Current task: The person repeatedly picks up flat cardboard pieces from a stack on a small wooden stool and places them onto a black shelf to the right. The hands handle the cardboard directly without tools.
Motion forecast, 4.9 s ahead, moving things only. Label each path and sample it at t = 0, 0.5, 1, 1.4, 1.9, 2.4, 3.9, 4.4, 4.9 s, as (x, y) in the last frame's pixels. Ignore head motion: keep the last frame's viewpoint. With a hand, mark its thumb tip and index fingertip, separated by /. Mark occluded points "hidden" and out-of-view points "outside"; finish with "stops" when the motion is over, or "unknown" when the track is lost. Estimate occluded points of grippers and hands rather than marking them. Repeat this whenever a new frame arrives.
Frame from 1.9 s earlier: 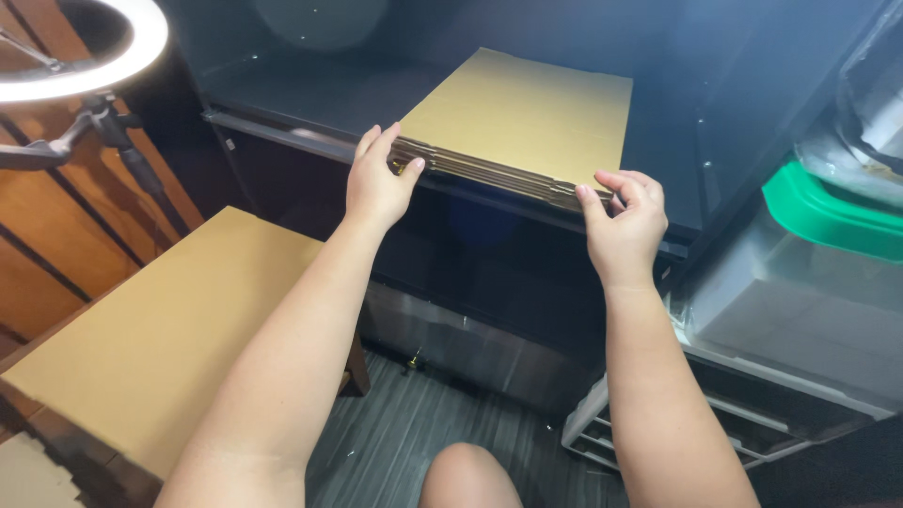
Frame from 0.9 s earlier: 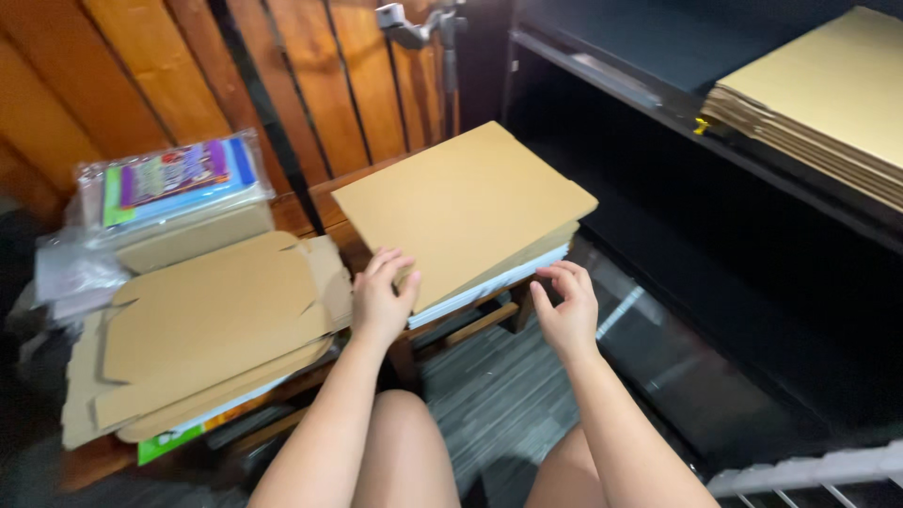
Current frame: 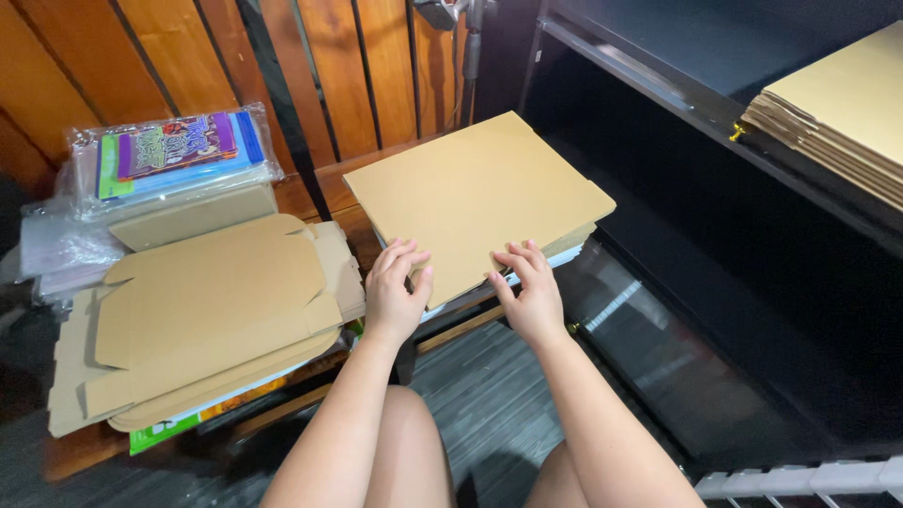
large flat brown cardboard piece: (477, 200) (477, 200) (479, 201) (478, 200) (477, 198) (499, 202) (542, 184) (655, 120) (847, 129)
left hand: (429, 271)/(429, 256) (418, 258)/(409, 244) (400, 245)/(379, 235) (411, 249)/(404, 253) (452, 257)/(437, 258) (387, 248)/(368, 235) (446, 285)/(413, 245) (519, 222)/(499, 180) (665, 166)/(661, 131)
right hand: (489, 275)/(495, 258) (491, 277)/(496, 259) (492, 276)/(496, 258) (504, 271)/(531, 247) (518, 280)/(548, 258) (579, 273)/(592, 258) (641, 295)/(671, 274) (785, 271)/(832, 246) outside

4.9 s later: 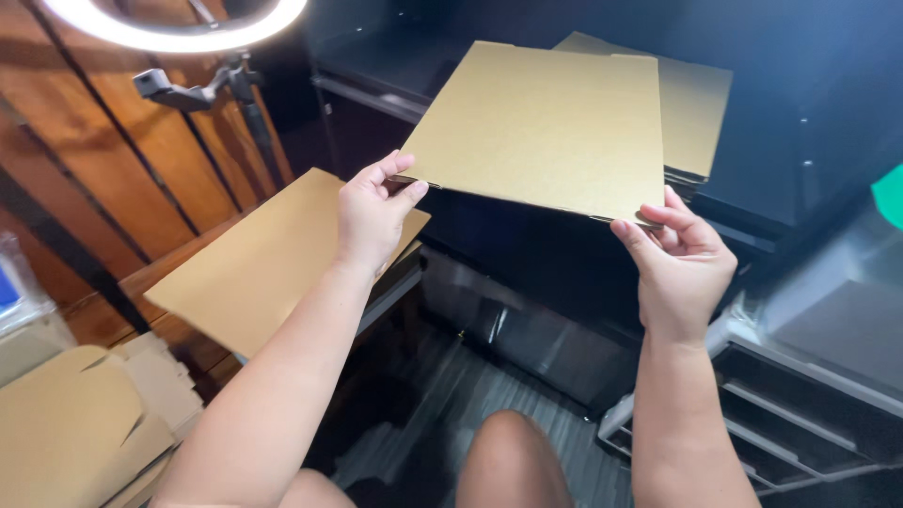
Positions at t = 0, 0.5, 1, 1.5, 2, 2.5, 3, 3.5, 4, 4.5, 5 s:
large flat brown cardboard piece: (547, 124) (584, 123) (606, 104) (616, 95) (616, 98) (598, 93) stops
left hand: (424, 187)/(412, 159) (466, 148)/(453, 126) (512, 167)/(498, 114) (522, 167)/(509, 105) (518, 173)/(509, 106) (468, 222)/(456, 184) (295, 305)/(290, 296) (299, 310)/(290, 291) stops
right hand: (617, 224)/(643, 212) (647, 213)/(676, 199) (679, 184)/(694, 169) (682, 170)/(697, 159) (682, 170)/(698, 158) (675, 179)/(698, 173) (446, 265)/(452, 253) (339, 330)/(340, 304) stops

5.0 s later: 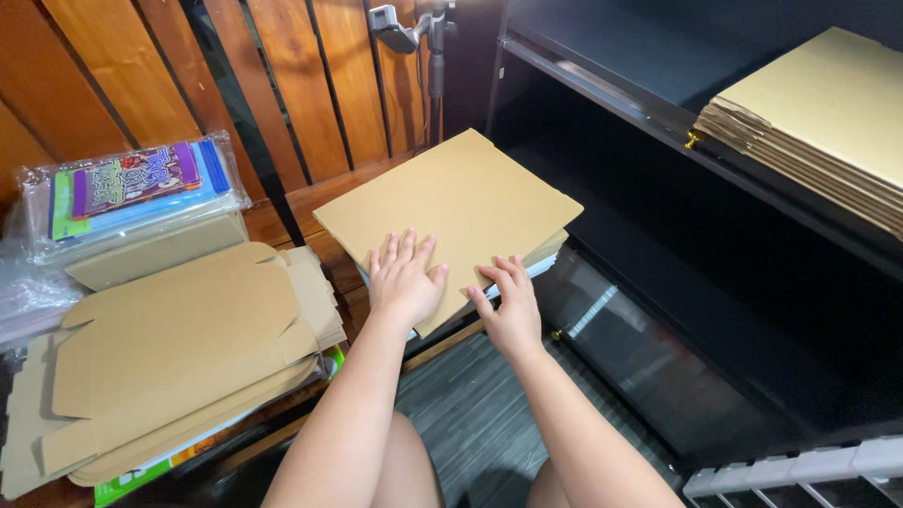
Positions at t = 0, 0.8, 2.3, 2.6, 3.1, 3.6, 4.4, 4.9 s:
large flat brown cardboard piece: (451, 220) (447, 220) (471, 220) (478, 217) (476, 218) (486, 216) (632, 113) (808, 111)
left hand: (445, 266)/(432, 239) (446, 266)/(430, 239) (386, 282)/(356, 272) (405, 301)/(366, 268) (412, 303)/(381, 274) (416, 292)/(385, 265) (494, 194)/(470, 161) (656, 140)/(645, 108)
right hand: (467, 289)/(481, 271) (447, 306)/(454, 314) (554, 287)/(559, 274) (544, 303)/(578, 272) (537, 308)/(569, 275) (555, 298)/(579, 277) (727, 239)/(776, 217) (894, 225)/outside

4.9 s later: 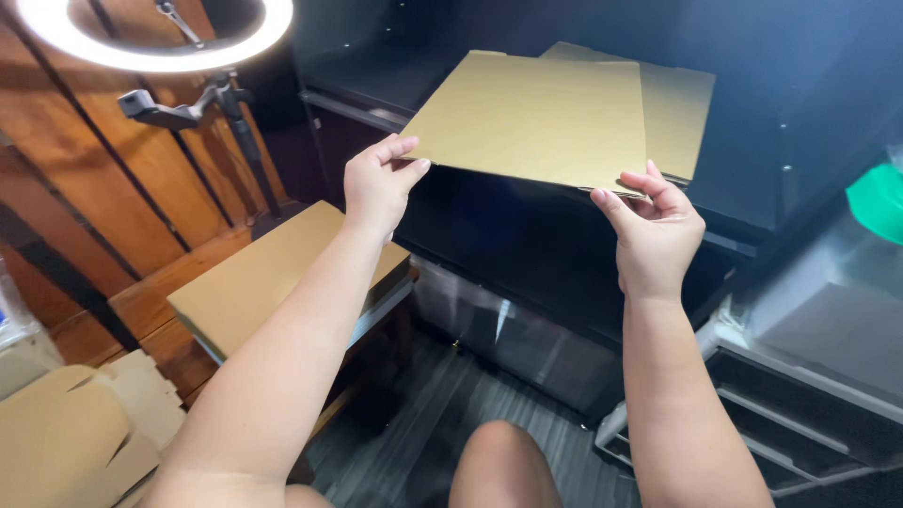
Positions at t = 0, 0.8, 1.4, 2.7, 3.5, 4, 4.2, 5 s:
large flat brown cardboard piece: (536, 117) (593, 111) (604, 104) (568, 103) stops
small flat brown cardboard piece: (275, 275) (275, 275) (275, 275) (275, 275) (275, 275) (275, 275) (275, 275) (294, 285)
left hand: (427, 164)/(411, 139) (484, 134)/(465, 118) (498, 128)/(489, 119) (368, 321)/(362, 304) (247, 362)/(214, 357) (249, 359)/(211, 352) (236, 347)/(201, 345) (214, 305)/(173, 292)
right hand: (599, 192)/(626, 178) (654, 190)/(673, 181) (668, 179)/(684, 172) (626, 238)/(648, 231) (358, 332)/(365, 312) (333, 338)/(332, 322) (330, 353)/(330, 324) (321, 366)/(338, 343)

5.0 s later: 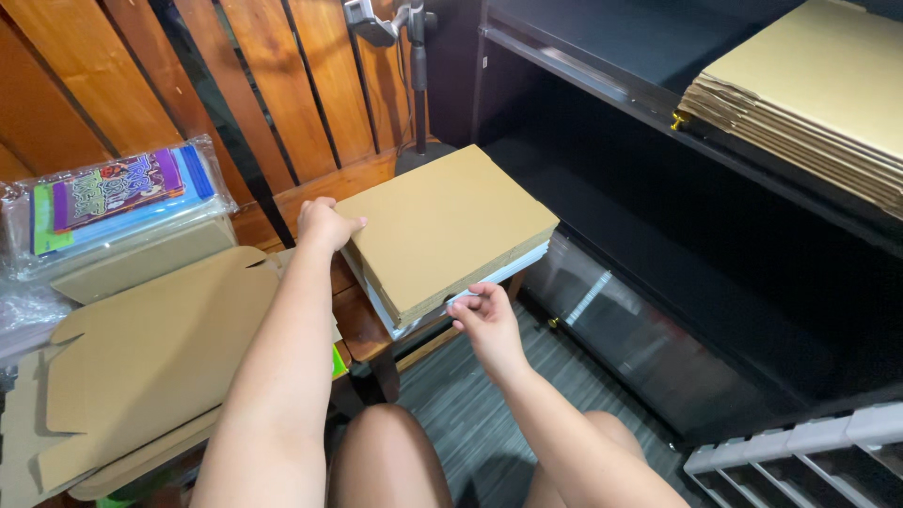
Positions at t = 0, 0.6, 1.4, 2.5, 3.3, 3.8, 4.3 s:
small flat brown cardboard piece: (446, 223) (447, 229) (452, 232) (489, 197) (741, 52) outside outside
left hand: (363, 223)/(331, 203) (364, 249)/(334, 242) (396, 305)/(365, 278) (421, 274)/(402, 253) (596, 125)/(579, 102) (728, 107)/(716, 79) (750, 101)/(749, 82)
right hand: (453, 306)/(470, 288) (478, 297)/(495, 278) (512, 294)/(533, 271) (537, 276)/(559, 256) (770, 165)/(816, 159) outside outside

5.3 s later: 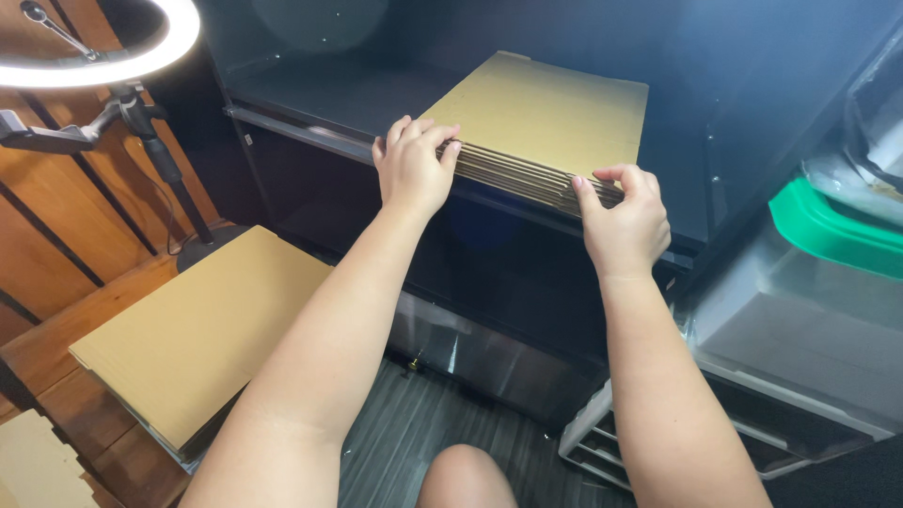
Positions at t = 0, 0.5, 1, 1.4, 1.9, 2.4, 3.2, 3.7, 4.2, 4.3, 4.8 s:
small flat brown cardboard piece: (533, 113) (538, 115) (492, 124) stops
small flat brown cardboard piece: (195, 325) (195, 325) (195, 325) (195, 325) (195, 325) (195, 325) (222, 322) (213, 329) (211, 337) (206, 340) (197, 346)
left hand: (455, 146)/(456, 133) (439, 186)/(441, 133) (258, 321)/(239, 300) (153, 406)/(117, 391) (152, 409)/(111, 398) (161, 391)/(104, 369) (137, 360)/(85, 341) (130, 372)/(84, 359) (130, 398)/(94, 403) (140, 413)/(99, 417) (184, 451)/(133, 433)
right hand: (580, 186)/(596, 180) (581, 191)/(598, 177) (460, 257)/(461, 249) (334, 339)/(333, 330) (260, 403)/(251, 358) (268, 417)/(253, 363) (282, 384)/(282, 365) (281, 380)/(300, 353) (297, 376)/(328, 339) (304, 369)/(330, 334) (299, 411)/(328, 345)

